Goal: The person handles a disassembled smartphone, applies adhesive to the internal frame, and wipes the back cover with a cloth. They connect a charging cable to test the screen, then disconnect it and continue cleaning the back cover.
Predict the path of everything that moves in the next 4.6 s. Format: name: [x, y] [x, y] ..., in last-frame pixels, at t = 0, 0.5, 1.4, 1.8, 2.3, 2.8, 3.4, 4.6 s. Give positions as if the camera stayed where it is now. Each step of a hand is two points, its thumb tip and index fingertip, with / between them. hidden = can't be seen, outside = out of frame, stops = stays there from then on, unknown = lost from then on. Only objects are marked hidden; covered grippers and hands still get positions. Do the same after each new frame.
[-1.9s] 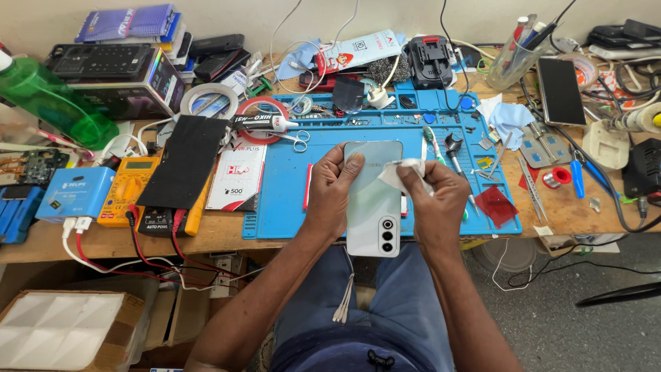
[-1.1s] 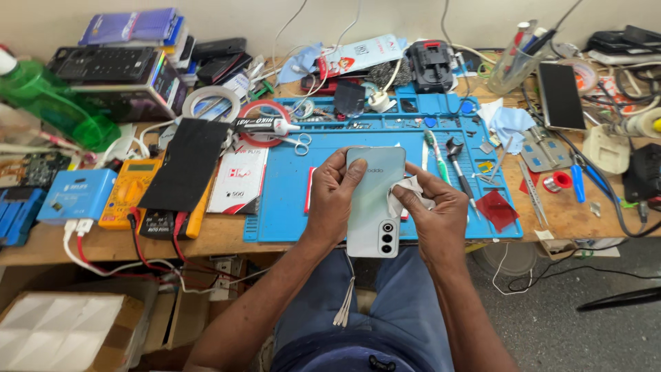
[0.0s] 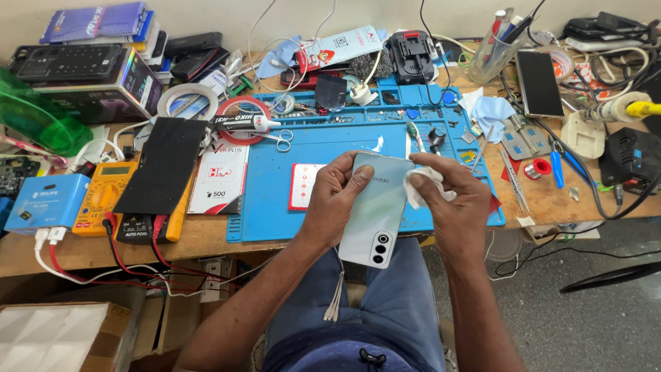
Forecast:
light blue smartphone: [375, 210] [372, 214] [377, 225] [371, 184] [367, 175] [367, 176] [372, 163] [347, 165]
white wiping cloth: [426, 186] [430, 184] [406, 173] [421, 160] [427, 156] [429, 156] [434, 151] [359, 163]
left hand: [370, 169]/[380, 162] [384, 181]/[394, 172] [397, 191]/[403, 182] [397, 152]/[406, 144] [379, 133]/[391, 135] [381, 135]/[394, 136] [377, 146]/[379, 137] [334, 171]/[331, 162]
right hand: [415, 179]/[420, 163] [415, 175]/[428, 186] [390, 172]/[401, 170] [417, 163]/[422, 151] [414, 162]/[411, 156] [411, 163]/[409, 158] [429, 153]/[420, 147] [345, 169]/[365, 162]

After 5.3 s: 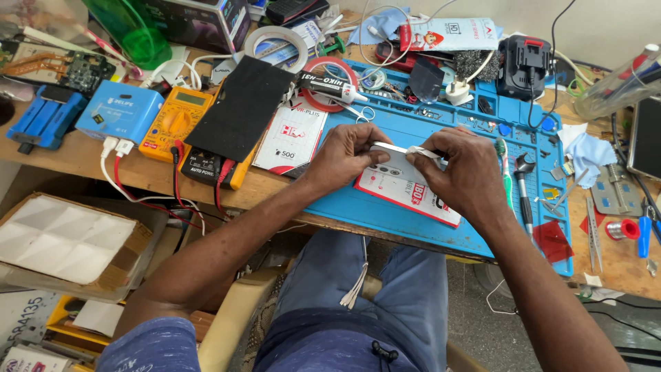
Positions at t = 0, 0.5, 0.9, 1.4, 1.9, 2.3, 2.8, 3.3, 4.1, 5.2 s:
light blue smartphone: [406, 153] [395, 150] [414, 165] [458, 179] [383, 148] [393, 147] [400, 142] [427, 128] stops
white wiping cloth: [422, 154] [390, 146] [407, 120] [492, 144] [461, 169] stops
left hand: [388, 156]/[389, 149] [388, 155]/[390, 146] [395, 157]/[397, 136] [450, 156]/[449, 137] [371, 87]/[398, 69] [356, 84]/[432, 73] [358, 94]/[438, 108] [400, 71]/[468, 96] [407, 80]/[459, 96] [405, 83]/[450, 100]
right hand: [412, 157]/[426, 157] [384, 149]/[421, 154] [402, 121]/[423, 130] [471, 135]/[496, 143] [460, 177]/[505, 130] [414, 192]/[411, 170] [421, 189]/[421, 166] [450, 182]/[462, 155] [421, 191]/[430, 154] [415, 178]/[426, 135]

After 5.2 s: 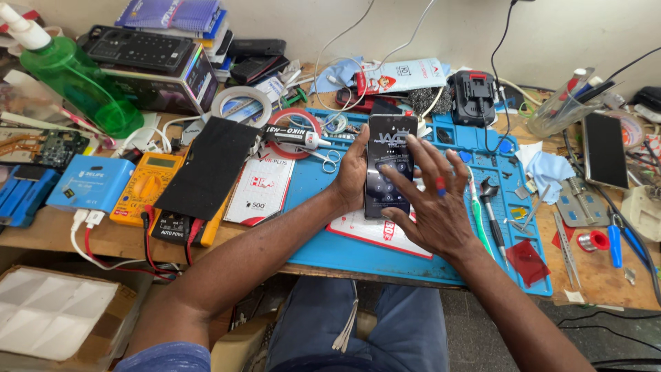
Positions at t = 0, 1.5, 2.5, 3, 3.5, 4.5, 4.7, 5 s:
left hand: [363, 124]/[407, 135] [359, 125]/[413, 138] [357, 125]/[413, 138] [354, 121]/[417, 137] stops
right hand: [382, 212]/[386, 171] [446, 184]/[446, 175] [435, 188]/[442, 161] [437, 195]/[451, 166] [437, 200]/[456, 174] [426, 223]/[431, 202] [413, 217]/[426, 187] [405, 188]/[422, 160]

